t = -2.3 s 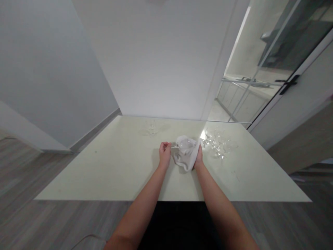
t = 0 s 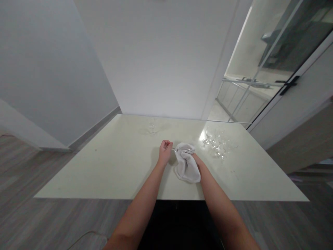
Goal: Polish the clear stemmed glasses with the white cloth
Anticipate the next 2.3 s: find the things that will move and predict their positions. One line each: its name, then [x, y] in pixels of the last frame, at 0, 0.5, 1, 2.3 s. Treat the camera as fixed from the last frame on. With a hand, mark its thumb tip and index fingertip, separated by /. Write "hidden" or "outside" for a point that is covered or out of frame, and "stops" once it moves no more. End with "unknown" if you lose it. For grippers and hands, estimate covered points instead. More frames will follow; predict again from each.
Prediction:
white cloth: [187, 165] [185, 157] [186, 162] [185, 166]
left hand: [173, 142]/[170, 145] [178, 144]/[175, 147] [183, 148]/[178, 144] [174, 143]/[176, 140]
right hand: [182, 153]/[184, 152] [185, 146]/[184, 145] [179, 150]/[179, 152] [181, 152]/[178, 157]

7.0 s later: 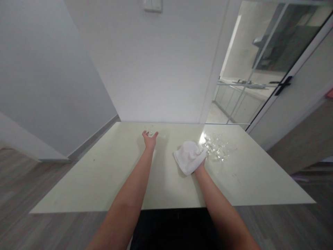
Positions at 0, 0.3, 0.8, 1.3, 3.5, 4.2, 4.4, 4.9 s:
clear stemmed glass: [150, 133] [177, 146] [181, 159] [184, 157] [188, 155] [187, 156] [184, 154] [183, 154]
left hand: [157, 132]/[146, 130] [180, 144]/[177, 142] [183, 149]/[185, 160] [182, 150]/[183, 155] [186, 157]/[186, 156] [189, 161]/[187, 155] [182, 152]/[180, 152] [183, 155]/[182, 154]
right hand: [203, 146]/[192, 145] [205, 146]/[187, 146] [183, 152]/[184, 151] [188, 149]/[190, 148] unknown

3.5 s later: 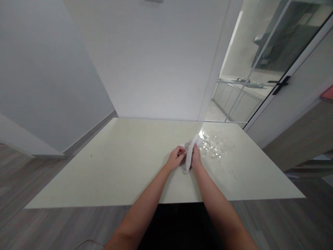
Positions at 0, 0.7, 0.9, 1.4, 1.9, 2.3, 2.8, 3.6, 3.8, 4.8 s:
white cloth: hidden [190, 153] [186, 155] [187, 156] [183, 158] [182, 157] [185, 167] [185, 168] [185, 167] [183, 163]
clear stemmed glass: [186, 152] [185, 153] [182, 151] [181, 151] [176, 153] [176, 150] [177, 154] [176, 154] [175, 153] [175, 152]
left hand: [184, 154]/[184, 153] [187, 158]/[185, 152] [180, 149]/[179, 150] [182, 152]/[180, 152] [170, 143]/[172, 147] [168, 143]/[170, 148] [163, 142]/[167, 147] stops

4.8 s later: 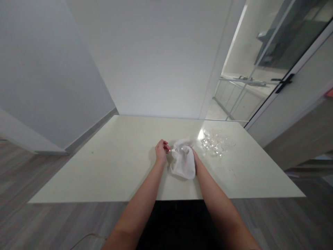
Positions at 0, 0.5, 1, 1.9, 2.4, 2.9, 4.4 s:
white cloth: [183, 160] [186, 155] [181, 156] [181, 157] [181, 158] [182, 153] hidden
clear stemmed glass: [175, 149] [183, 146] [177, 145] [175, 145] [176, 145] [171, 145] hidden
left hand: [163, 139]/[167, 144] [180, 146]/[178, 150] [176, 143]/[177, 143] [177, 144]/[176, 141] [177, 144]/[177, 143] [165, 139]/[168, 139] unknown
right hand: [185, 145]/[179, 149] [185, 144]/[184, 146] [176, 154]/[175, 151] [175, 156]/[174, 152] [175, 155]/[174, 152] [180, 146]/[180, 146] unknown

